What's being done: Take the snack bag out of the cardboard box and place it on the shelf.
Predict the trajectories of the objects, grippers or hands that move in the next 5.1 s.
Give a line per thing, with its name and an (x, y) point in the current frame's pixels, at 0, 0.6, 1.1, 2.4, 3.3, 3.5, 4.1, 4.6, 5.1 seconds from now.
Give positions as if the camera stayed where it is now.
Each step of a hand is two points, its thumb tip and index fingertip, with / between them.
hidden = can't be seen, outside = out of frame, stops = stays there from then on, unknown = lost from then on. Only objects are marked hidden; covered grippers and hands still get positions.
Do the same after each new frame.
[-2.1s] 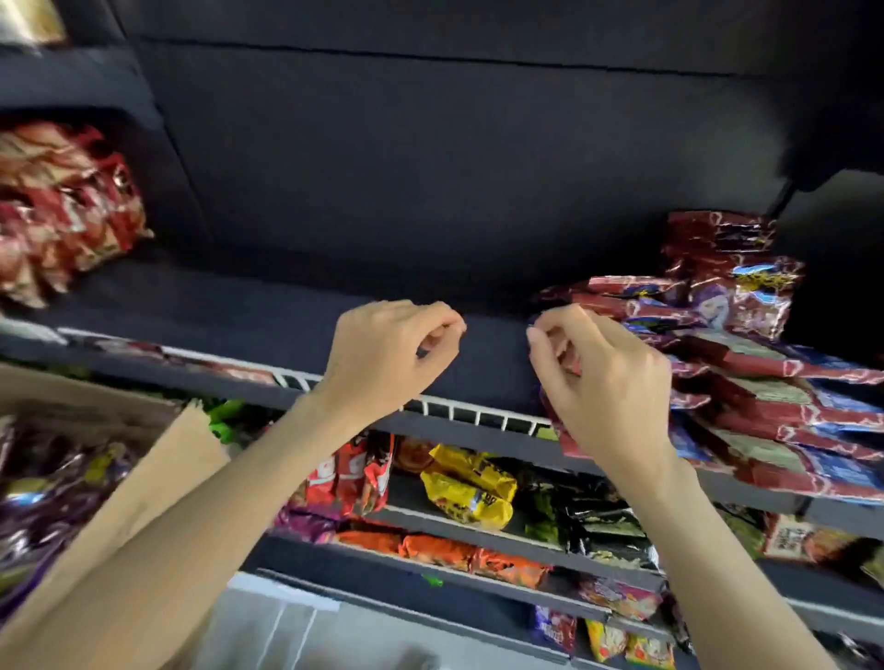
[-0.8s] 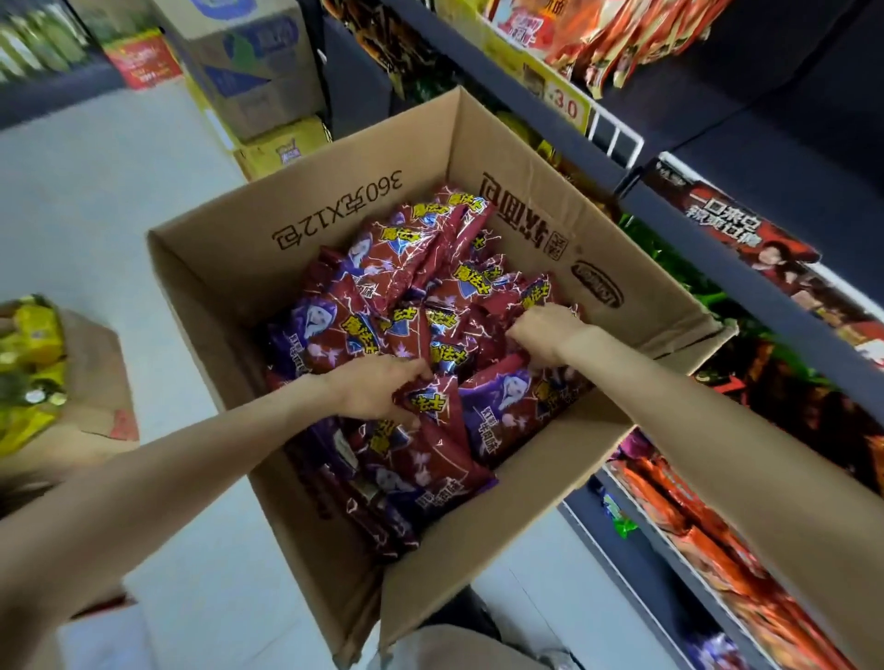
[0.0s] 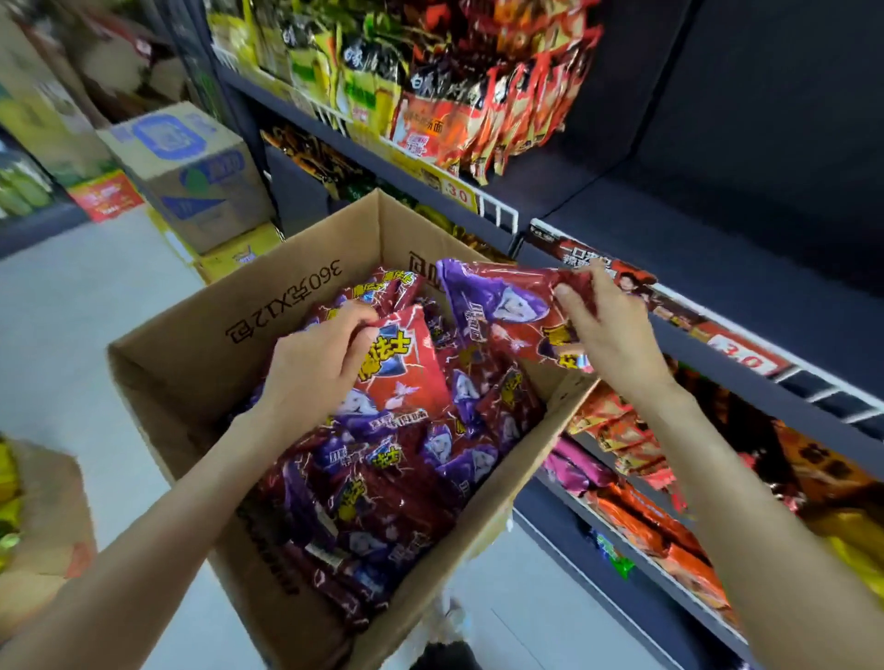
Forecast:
red and purple snack bag: (514, 311) outside outside outside stops
red and purple snack bag: (394, 370) outside outside outside stops
red and purple snack bag: hidden hidden hidden hidden (455, 396) (459, 393) (494, 309) outside outside
red and purple snack bag: hidden hidden hidden hidden (394, 421) (394, 427) (397, 358) (667, 337) outside
left hand: (372, 325)/(372, 316) outside outside outside (395, 443)/(400, 408) (399, 439)/(398, 423) (391, 321)/(388, 311) (679, 250)/(650, 207) outside
right hand: (556, 284)/(566, 289) outside outside outside (466, 353)/(439, 334) (468, 347)/(450, 341) (518, 296)/(536, 275) outside outside

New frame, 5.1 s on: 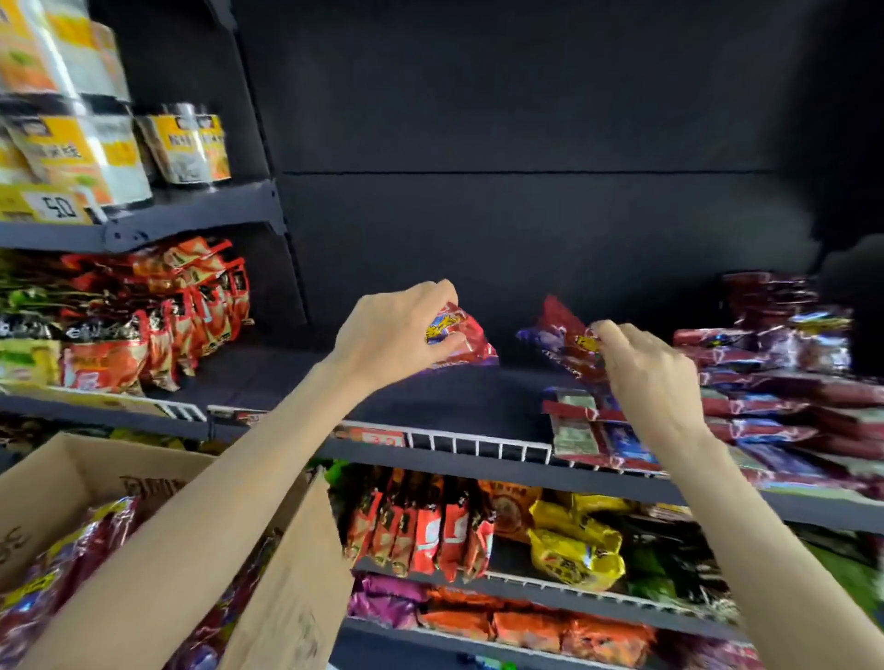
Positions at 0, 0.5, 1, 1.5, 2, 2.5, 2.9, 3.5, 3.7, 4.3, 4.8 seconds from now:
red and purple snack bag: (569, 341) (592, 382) (597, 391) (612, 388) stops
red and purple snack bag: (459, 338) (593, 333) (614, 369) (584, 363) stops
red and purple snack bag: hidden hidden hidden hidden hidden (105, 532) (86, 556) (84, 545) (83, 536) (300, 421) (579, 298)
red and purple snack bag: hidden hidden hidden hidden hidden (50, 584) (39, 602) (3, 625) outside (139, 450) (428, 402)
left hand: (463, 333)/(443, 306) (592, 332)/(580, 312) (612, 362)/(626, 361) (450, 382)/(453, 391) (59, 617)/(71, 602) (61, 616)/(34, 586) (43, 599)/(35, 566) (12, 612)/(22, 573) outside (138, 432)/(128, 417) (441, 390)/(414, 340)
right hand: (628, 369)/(611, 334) (628, 395)/(606, 384) (623, 394)/(621, 387) (494, 395)/(489, 392) (197, 521)/(188, 517) (144, 548)/(131, 518) (65, 529)/(92, 509) (102, 526)/(110, 501) (109, 504)/(114, 489) (326, 408)/(317, 387) (621, 300)/(638, 283)

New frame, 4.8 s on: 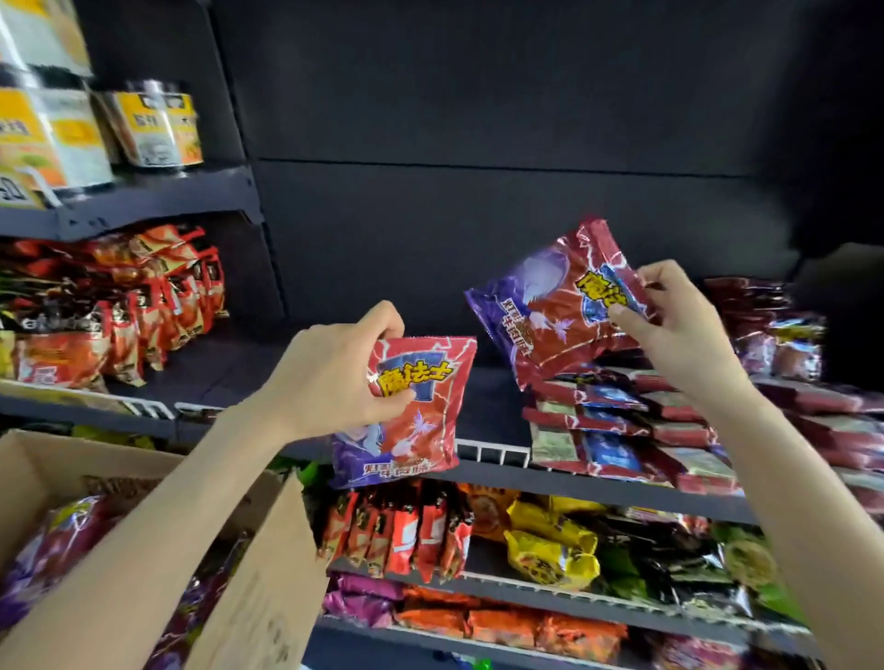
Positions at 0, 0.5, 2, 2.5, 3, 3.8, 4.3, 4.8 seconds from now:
red and purple snack bag: (564, 301) (585, 294) (568, 347) stops
red and purple snack bag: (405, 409) (482, 282) (583, 326) stops
red and purple snack bag: hidden hidden hidden (55, 553) (55, 553) (37, 579) (0, 570) (155, 425)
red and purple snack bag: hidden hidden hidden hidden outside outside outside (22, 506)
left hand: (420, 395)/(392, 342) (478, 277)/(469, 260) (435, 440)/(435, 441) outside outside outside outside (39, 481)/(16, 460)
right hand: (606, 304)/(624, 288) (636, 294)/(623, 273) (502, 449)/(494, 449) (188, 596)/(177, 603) (70, 573)/(54, 554) (50, 545)/(90, 511) (29, 549)/(31, 523) (192, 415)/(180, 394)

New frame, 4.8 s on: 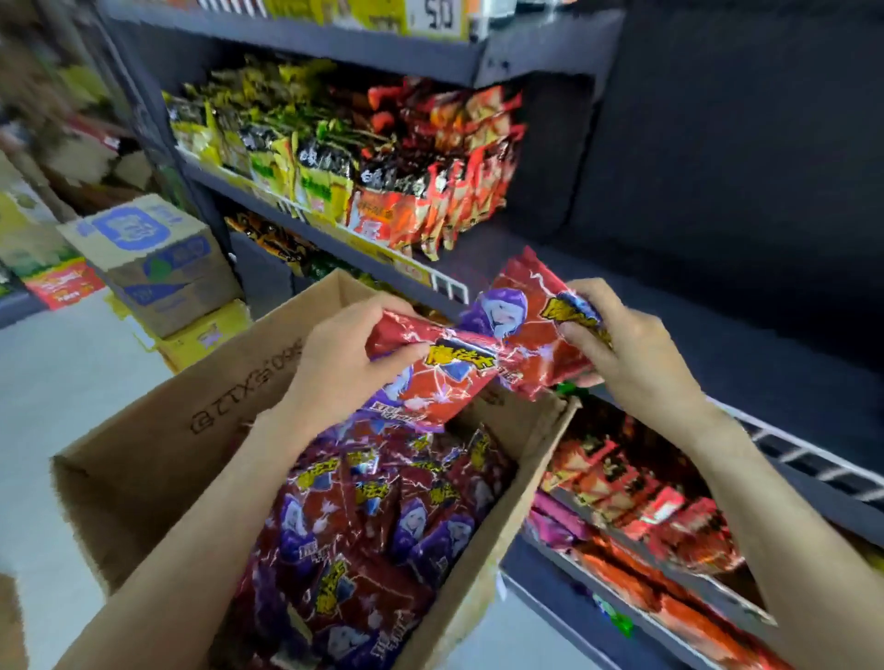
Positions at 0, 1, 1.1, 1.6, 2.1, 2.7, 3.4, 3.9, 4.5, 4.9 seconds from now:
red and purple snack bag: (532, 325) outside outside outside outside hidden hidden hidden hidden hidden
red and purple snack bag: (431, 370) outside outside outside outside outside stops
red and purple snack bag: hidden hidden hidden hidden hidden hidden hidden (377, 482) (382, 445) (522, 372)
red and purple snack bag: hidden hidden hidden hidden hidden hidden (330, 518) (331, 492) (314, 457) (392, 395)
left hand: (431, 346)/(415, 319) outside outside outside outside outside (335, 500)/(341, 479) (320, 505)/(316, 443) (307, 450)/(308, 399) (376, 392)/(341, 373)
right hand: (558, 324)/(553, 297) outside outside outside outside outside (476, 469)/(460, 459) (368, 478)/(354, 440) (381, 433)/(384, 413) (552, 380)/(573, 370)

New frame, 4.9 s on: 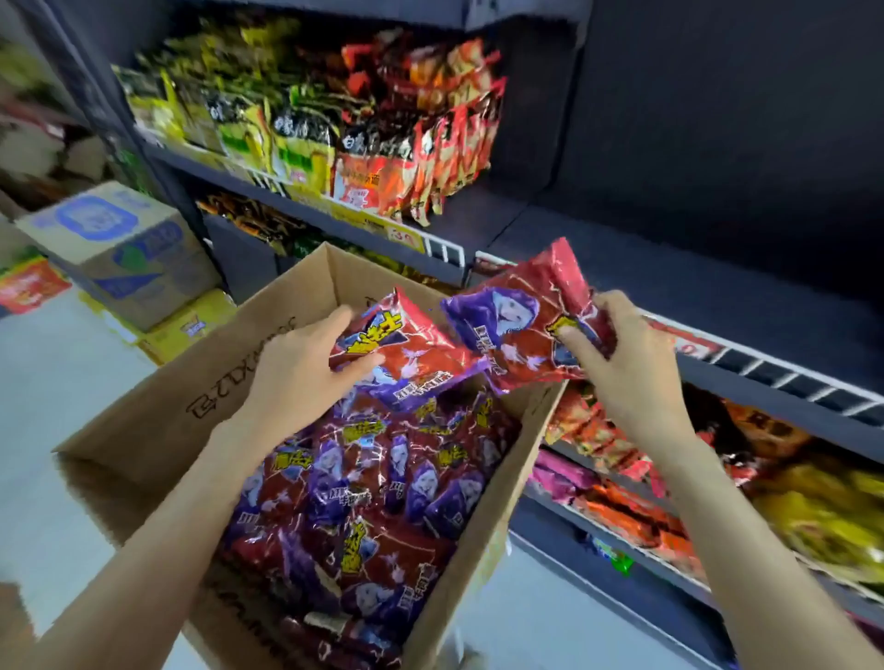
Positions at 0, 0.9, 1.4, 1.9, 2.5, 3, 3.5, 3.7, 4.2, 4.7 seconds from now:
red and purple snack bag: (529, 321) outside outside outside stops
red and purple snack bag: (405, 352) outside outside outside outside stops
red and purple snack bag: hidden hidden hidden hidden hidden (373, 385) (363, 387) (358, 391) (415, 319) (882, 277)
red and purple snack bag: hidden hidden hidden hidden hidden (357, 457) (357, 457) (358, 457) (348, 372) (604, 309)
left hand: (387, 352)/(350, 336) outside outside outside (735, 405)/(717, 393) (331, 432)/(332, 412) (348, 453)/(341, 404) (348, 453)/(343, 407) (331, 387)/(317, 349) (550, 315)/(527, 284)
right hand: (560, 324)/(579, 313) outside outside outside (840, 429)/(813, 434) (457, 385)/(443, 373) (380, 399)/(386, 363) (366, 397)/(381, 373) (437, 319)/(450, 311) outside

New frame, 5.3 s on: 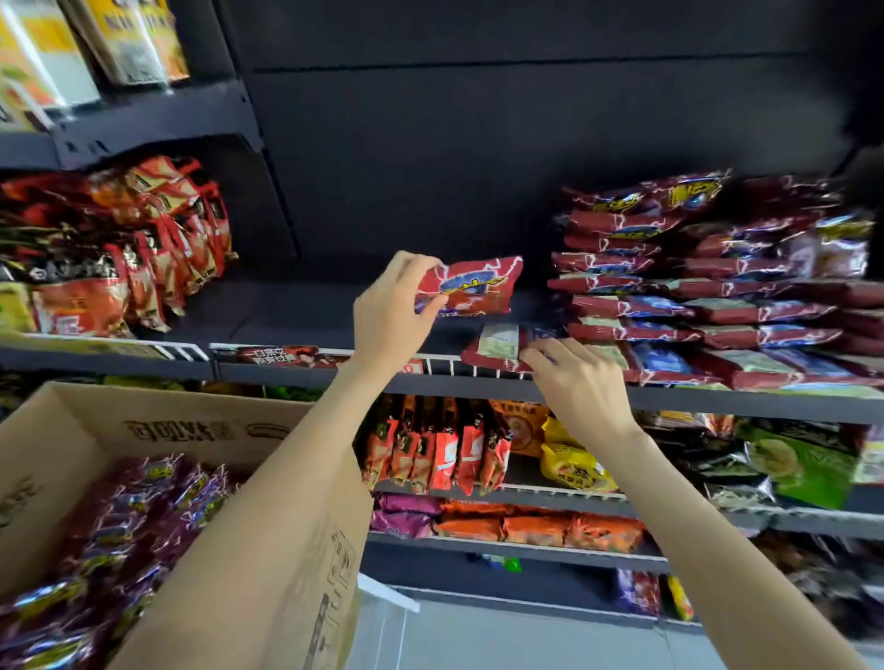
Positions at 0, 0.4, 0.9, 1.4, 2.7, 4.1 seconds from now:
red and purple snack bag: (470, 286) (526, 319) (498, 316) stops
red and purple snack bag: hidden hidden hidden (177, 519) (199, 435) (499, 295)
red and purple snack bag: hidden hidden hidden (85, 541) (94, 441) (522, 270)
left hand: (446, 295)/(434, 266) (500, 323)/(514, 308) (312, 356)/(326, 363) (111, 574)/(109, 556) (41, 453)/(36, 442) (494, 275)/(505, 270)
right hand: (553, 371)/(532, 358) (547, 377)/(530, 354) (394, 373)/(390, 369) (232, 478)/(207, 486) (204, 403)/(219, 387) (507, 309)/(503, 288)

